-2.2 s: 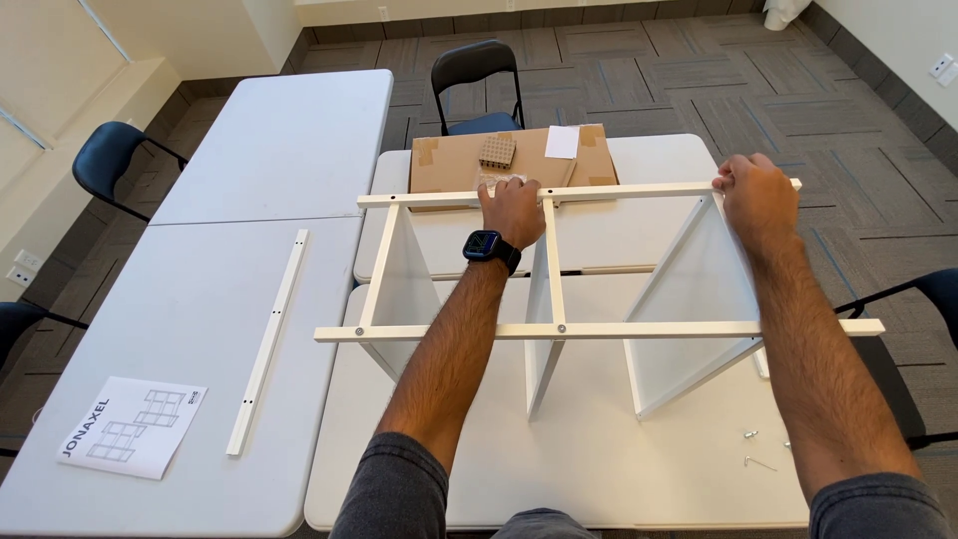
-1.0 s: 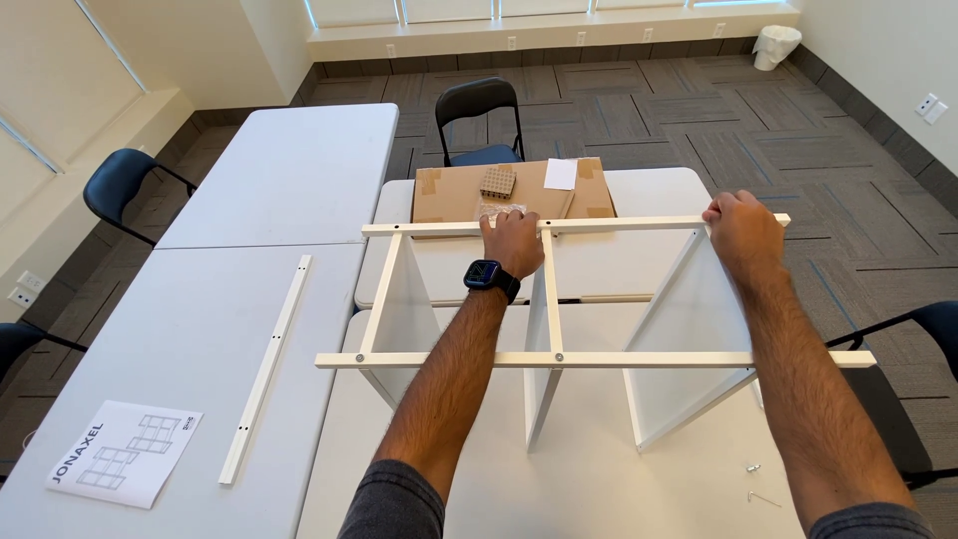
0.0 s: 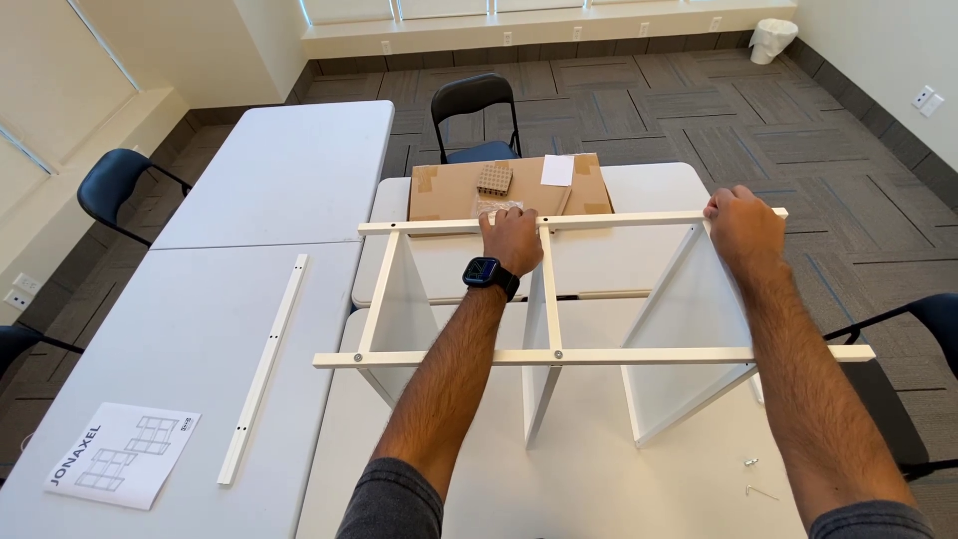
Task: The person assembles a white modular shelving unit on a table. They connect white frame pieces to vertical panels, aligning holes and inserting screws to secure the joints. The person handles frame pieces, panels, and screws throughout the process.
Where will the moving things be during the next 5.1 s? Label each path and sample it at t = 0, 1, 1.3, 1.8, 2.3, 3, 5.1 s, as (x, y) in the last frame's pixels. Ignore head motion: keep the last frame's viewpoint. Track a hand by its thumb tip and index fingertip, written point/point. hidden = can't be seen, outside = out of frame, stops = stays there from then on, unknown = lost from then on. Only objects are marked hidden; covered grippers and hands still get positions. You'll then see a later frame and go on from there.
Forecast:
white shelving unit frame with panels: (549, 323) (549, 324) (548, 324) (539, 319) (532, 320) (533, 324) (524, 317)
left hand: (530, 235)/(533, 223) (534, 239)/(532, 216) (537, 242)/(535, 213) (529, 238)/(543, 212) (531, 235)/(542, 213) (540, 252)/(554, 215) (540, 242)/(545, 209)
right hand: (710, 206)/(715, 214) (704, 204)/(718, 217) (715, 194)/(728, 221) (698, 330)/(702, 322) (792, 403)/(782, 401) (750, 469)/(753, 451) (866, 362)/(869, 362)

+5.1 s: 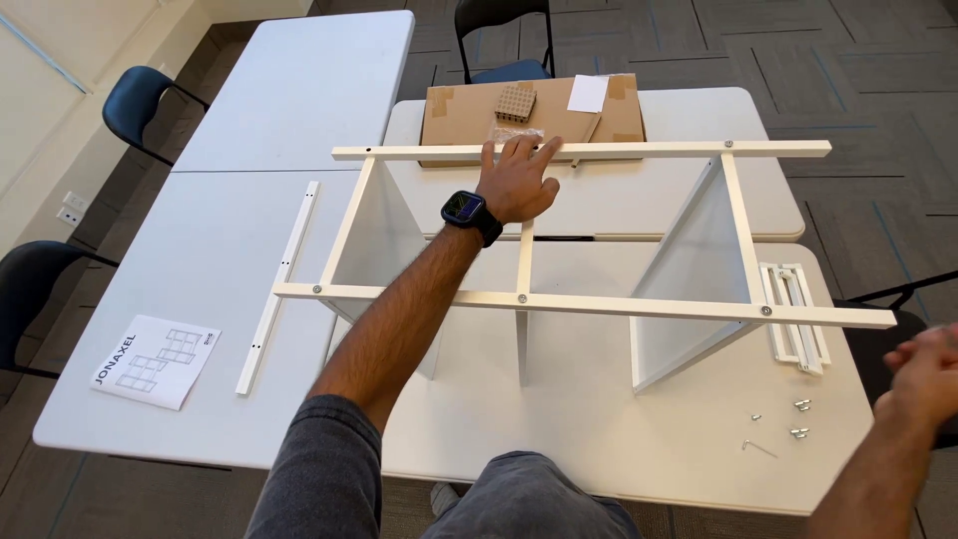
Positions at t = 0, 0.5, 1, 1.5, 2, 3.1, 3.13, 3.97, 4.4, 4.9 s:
white shelving unit frame with panels: (527, 262) (529, 262) (534, 260) (543, 264) (549, 270) (550, 270) (551, 270) (542, 271) (552, 271) (556, 270)
small silver screw: hidden (689, 152) (539, 124) (535, 145) (542, 150) (550, 151) (551, 151) (539, 144) (545, 149) (547, 148)
left hand: (549, 179)/(559, 141) (528, 168)/(555, 140) (542, 169)/(539, 134) (555, 170)/(549, 142) (558, 170)/(550, 138) (575, 201)/(555, 209) (575, 201)/(556, 208) (566, 197)/(550, 209) (576, 196)/(561, 210) (581, 198)/(565, 210)
right hand: (920, 333)/(923, 333) (704, 141)/(711, 123) (551, 121)/(548, 113) (545, 139)/(547, 134) (557, 148)/(558, 147) (553, 154)/(567, 155) (553, 154)/(567, 155) (549, 148)/(552, 146) (557, 146)/(567, 143) (560, 145)/(569, 136)

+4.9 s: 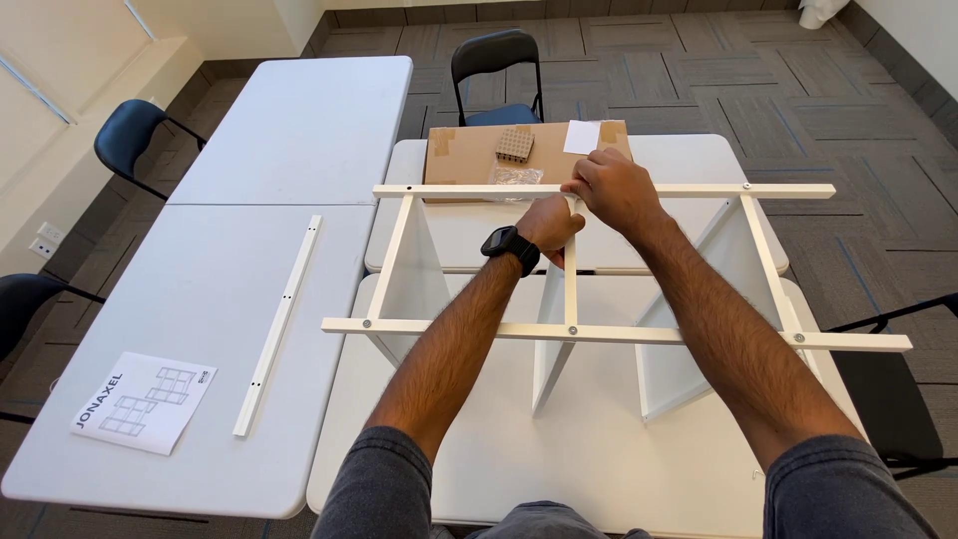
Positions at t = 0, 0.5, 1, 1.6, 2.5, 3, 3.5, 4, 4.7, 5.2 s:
left hand: (590, 232)/(573, 242) (584, 228)/(567, 242) (578, 221)/(561, 231) (581, 233)/(565, 245) (563, 183)/(553, 183) (562, 189)/(557, 181) (560, 185)/(553, 183) (566, 183)/(556, 185) (562, 185)/(558, 183) (556, 184)/(560, 183)

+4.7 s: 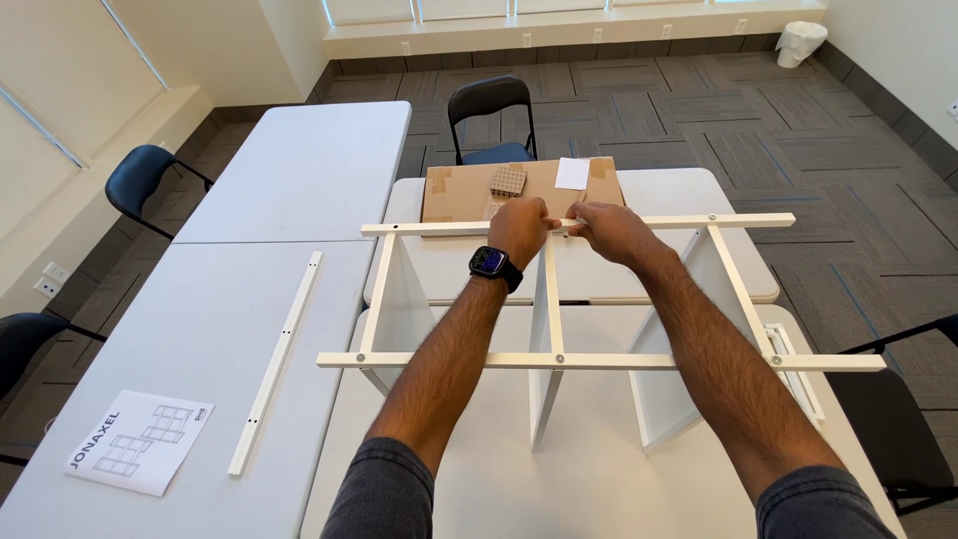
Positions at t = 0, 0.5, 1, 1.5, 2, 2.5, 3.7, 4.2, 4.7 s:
white shelving unit frame with panels: (551, 328) (551, 329) (551, 329) (553, 329) (551, 328) (551, 329) (553, 329) (554, 326) (581, 317)
small silver screw: (548, 223) (550, 224) (550, 224) (550, 223) (549, 223) (551, 224) (553, 225) (572, 221) (572, 221)
left hand: (550, 223)/(547, 221) (546, 222)/(549, 221) (547, 222)/(546, 221) (551, 222)/(543, 221) (547, 223)/(543, 220) (545, 221)/(545, 218) (551, 224)/(546, 222) (536, 223)/(547, 207) (547, 259)/(548, 247)
right hand: (565, 231)/(571, 222) (566, 230)/(572, 222) (566, 230)/(571, 221) (566, 230)/(572, 222) (566, 230)/(571, 221) (566, 230)/(572, 221) (568, 231)/(573, 222) (572, 231)/(574, 220) (594, 264)/(592, 244)

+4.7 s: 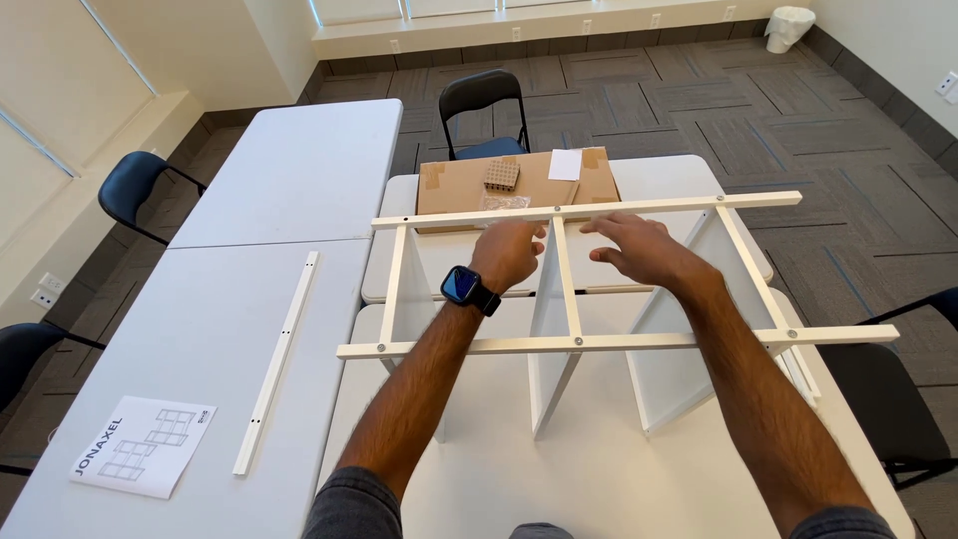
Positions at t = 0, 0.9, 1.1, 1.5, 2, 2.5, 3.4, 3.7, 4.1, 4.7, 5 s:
white shelving unit frame with panels: (563, 313) (563, 313) (563, 313) (563, 313) (563, 313) (563, 313) (563, 313) (563, 313) (563, 313) (606, 309) (601, 304)
small silver screw: hidden hidden hidden hidden (798, 439) (744, 460) (768, 486) (719, 452) (602, 413) (454, 218) (453, 207)
left hand: (541, 247)/(542, 236) (578, 279)/(585, 271) (631, 299)/(639, 295) (754, 400)/(762, 401) (760, 461)/(768, 462) (734, 470)/(736, 462) (765, 485)/(762, 477) (724, 461)/(718, 455) (576, 428)/(577, 414) (433, 345)/(410, 339) (432, 335)/(414, 344)
right hand: (587, 251)/(585, 231) (604, 273)/(596, 260) (636, 283)/(623, 269) (796, 367)/(785, 359) (868, 486)/(863, 476) (784, 515)/(797, 499) (777, 488)/(772, 478) (729, 456)/(719, 450) (616, 422)/(611, 410) (458, 223)/(459, 214) (455, 211)/(456, 204)

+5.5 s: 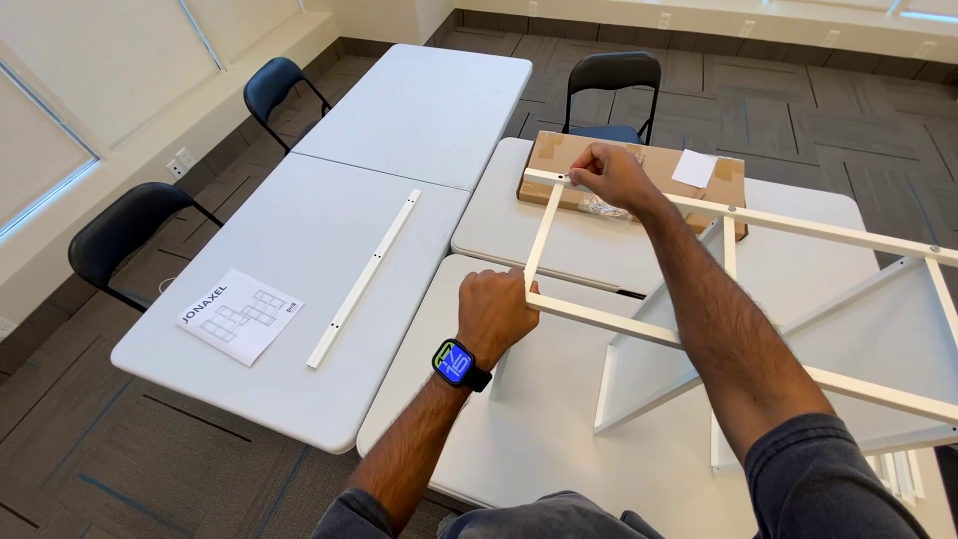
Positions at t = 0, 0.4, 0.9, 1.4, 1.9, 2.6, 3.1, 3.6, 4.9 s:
white shelving unit frame with panels: (716, 320) (699, 314) (689, 311) (691, 312) (702, 320) (682, 310) (694, 315) stops
small silver screw: (566, 175) (550, 172) (537, 166) (538, 171) (552, 172) (531, 168) (542, 171) stops
left hand: (536, 286)/(513, 288) (518, 280)/(517, 250) (504, 274)/(507, 244) (507, 278)/(514, 248) (520, 284)/(525, 250) (502, 280)/(506, 246) (514, 283)/(519, 250) stops
right hand: (572, 175)/(572, 170) (549, 170)/(552, 168) (539, 166)/(535, 165) (536, 167)/(537, 167) (550, 172)/(550, 167) (527, 169)/(528, 166) (545, 173)/(543, 173) (550, 172)/(555, 173) (545, 172)/(543, 169)

